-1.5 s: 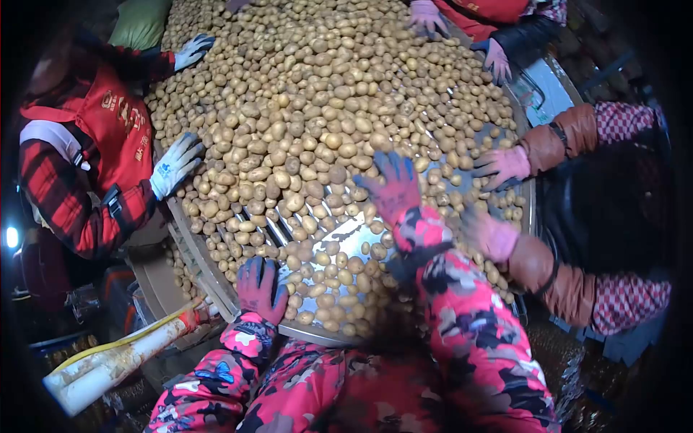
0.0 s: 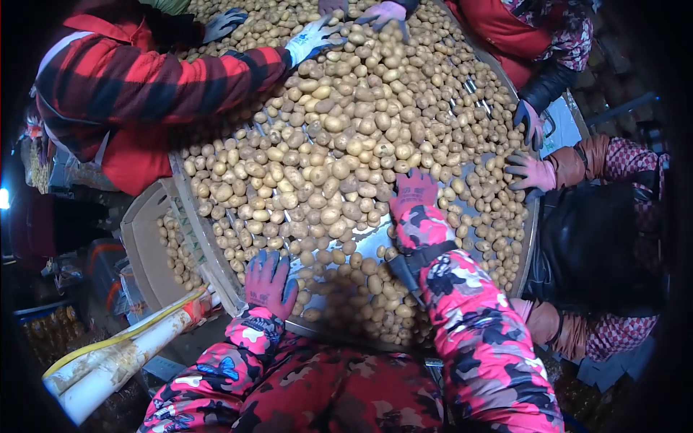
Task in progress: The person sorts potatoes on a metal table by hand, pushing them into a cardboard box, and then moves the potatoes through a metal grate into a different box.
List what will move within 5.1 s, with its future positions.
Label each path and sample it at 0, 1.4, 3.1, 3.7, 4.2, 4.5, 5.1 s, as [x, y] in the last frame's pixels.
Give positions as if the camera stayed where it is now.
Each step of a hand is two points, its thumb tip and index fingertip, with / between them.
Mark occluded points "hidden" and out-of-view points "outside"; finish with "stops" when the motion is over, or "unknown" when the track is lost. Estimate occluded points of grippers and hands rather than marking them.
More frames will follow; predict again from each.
pile of loose potatoes: [363, 216] [368, 231] [355, 280] [404, 278] [410, 284] [390, 277] [362, 268]
left hand: [294, 286]/[286, 261] [292, 286]/[288, 263] [224, 346]/[230, 335] [257, 246]/[260, 225] [261, 247]/[262, 226] [286, 274]/[282, 253] [177, 337]/[176, 333]
right hand: [388, 197]/[398, 174] [432, 206]/[427, 198] [387, 347]/[403, 325] [395, 332]/[413, 312] [407, 351]/[416, 330] [398, 328]/[409, 305] [346, 336]/[348, 312]

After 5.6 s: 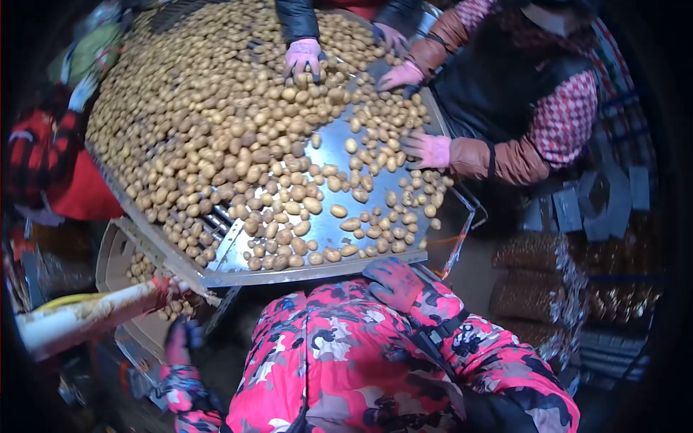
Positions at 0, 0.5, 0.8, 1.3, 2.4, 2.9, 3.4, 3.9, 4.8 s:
pile of loose potatoes: [325, 200] [354, 190] [344, 173] [326, 182] [297, 168] [341, 186] [326, 200] [347, 176] [351, 191]
left hand: [185, 327]/[189, 318] [338, 257]/[310, 220] [356, 242]/[351, 207] [253, 259]/[232, 237] [294, 204]/[286, 172] [313, 235]/[307, 205] [244, 246]/[225, 220] [241, 244]/[220, 217] [334, 238]/[327, 203]
right hand: [372, 291]/[365, 272] [403, 289]/[400, 266] [378, 259]/[370, 234] [353, 210]/[359, 183] [311, 147]/[307, 128] [383, 247]/[379, 221] [389, 248]/[384, 231] [289, 207]/[285, 175] [362, 234]/[356, 213]

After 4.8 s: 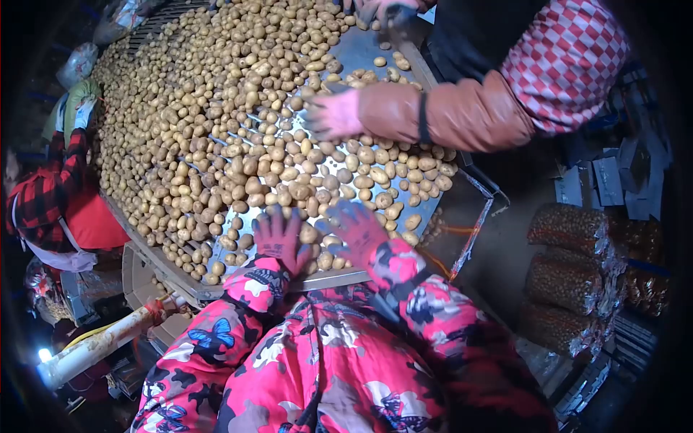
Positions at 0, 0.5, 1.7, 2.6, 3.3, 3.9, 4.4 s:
pile of loose potatoes: [325, 195] [338, 189] [313, 193] [328, 183] [314, 209] [311, 198] [338, 175]
left hand: [307, 250]/[295, 214] [308, 247]/[294, 211] [279, 273]/[249, 241] [286, 254]/[277, 220] [251, 256]/[232, 228] [270, 256]/[260, 225] [297, 229]/[306, 215]
right hand: [336, 246]/[328, 222] [412, 264]/[427, 236] [359, 231]/[357, 201] [320, 267]/[310, 249] [358, 206]/[350, 182] [359, 224]/[357, 201] [337, 207]/[342, 182]

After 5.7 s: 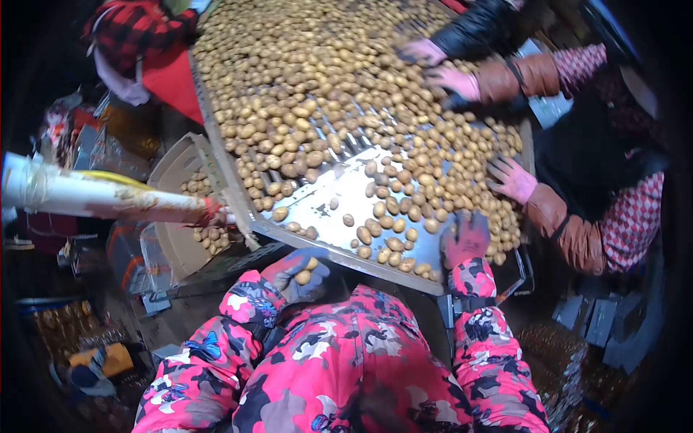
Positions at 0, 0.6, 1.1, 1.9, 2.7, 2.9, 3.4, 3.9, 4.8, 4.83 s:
pile of loose potatoes: [422, 195] [407, 195] [407, 195] [339, 100] [306, 96] [333, 102] [358, 141] [250, 72] [327, 176] [329, 177]
pair of yellow potatoes: [305, 272] [170, 276] hidden hidden hidden hidden hidden hidden hidden hidden
left hand: [298, 251]/[319, 255] [178, 274]/[172, 267] [216, 251]/[232, 250] [291, 192]/[279, 165] [283, 175]/[273, 160] [286, 192]/[278, 170] [288, 193]/[278, 171] [278, 181]/[263, 161] [290, 193]/[279, 170] [290, 193]/[280, 170]
right hand: [442, 234]/[455, 211] [411, 253]/[423, 231] [406, 292]/[420, 268] [407, 142]/[415, 109] [319, 86]/[317, 77] [345, 122]/[340, 105] [388, 146]/[388, 124] [222, 128]/[224, 106] [379, 233]/[371, 200] [386, 238]/[381, 204]

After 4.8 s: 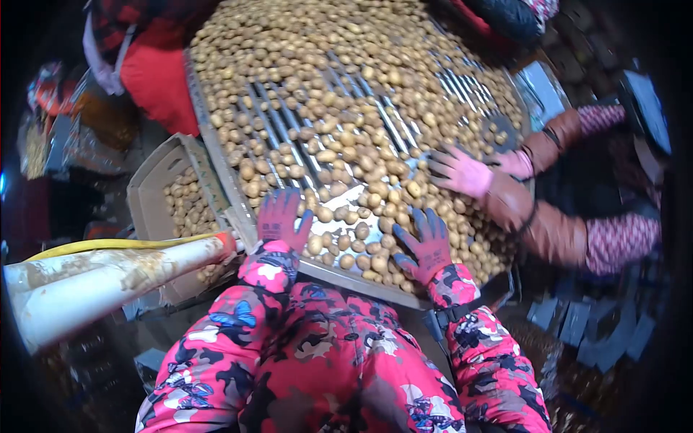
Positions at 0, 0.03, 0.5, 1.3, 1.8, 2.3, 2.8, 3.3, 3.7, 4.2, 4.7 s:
pile of loose potatoes: [368, 211] [369, 212] [438, 221] [450, 205] [427, 230] [433, 218] [447, 216] [444, 230] [447, 229] [452, 228] [430, 225]
left hand: [310, 216]/[297, 190] [310, 217]/[297, 190] [409, 260]/[427, 237] [429, 262]/[443, 239] [354, 263]/[343, 220] [403, 215]/[413, 188] [414, 246]/[420, 211] [339, 260]/[323, 222] [403, 232]/[406, 196] [425, 254]/[437, 228] [357, 251]/[355, 238]
right hand: [402, 259]/[398, 229] [409, 264]/[408, 233] [425, 273]/[442, 249] [434, 254]/[442, 234] [447, 287]/[466, 269] [455, 264]/[473, 243] [432, 268]/[445, 246] [459, 284]/[484, 269] [452, 279]/[469, 262] [461, 253]/[475, 235] [494, 232]/[502, 219]

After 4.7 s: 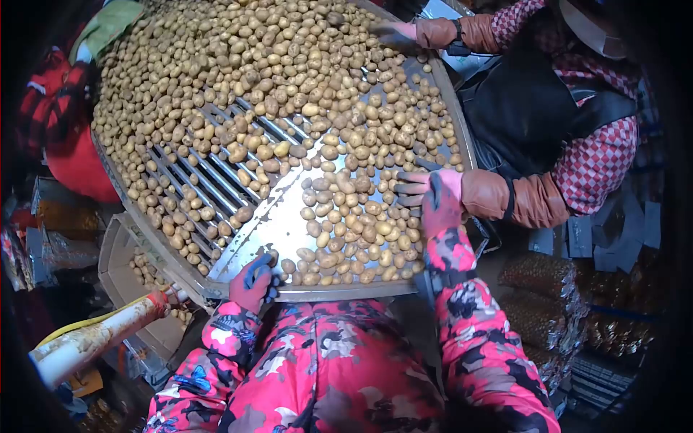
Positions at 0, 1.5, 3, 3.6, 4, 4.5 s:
pile of loose potatoes: [357, 211] [375, 181] [378, 210] [370, 213] [382, 209] [356, 213]
handful of small brown potatoes: hidden hidden [316, 272] [300, 290] [302, 292] [306, 293]
left hand: [269, 270]/[270, 256] [362, 209]/[373, 217] [324, 253]/[339, 258] [308, 271]/[322, 272] [308, 273]/[322, 277] [311, 273]/[326, 274]
right hand: [425, 195]/[432, 177] [397, 197]/[403, 179] [407, 287]/[418, 263] [378, 239]/[404, 216] [349, 264]/[353, 242] [408, 228]/[415, 220]

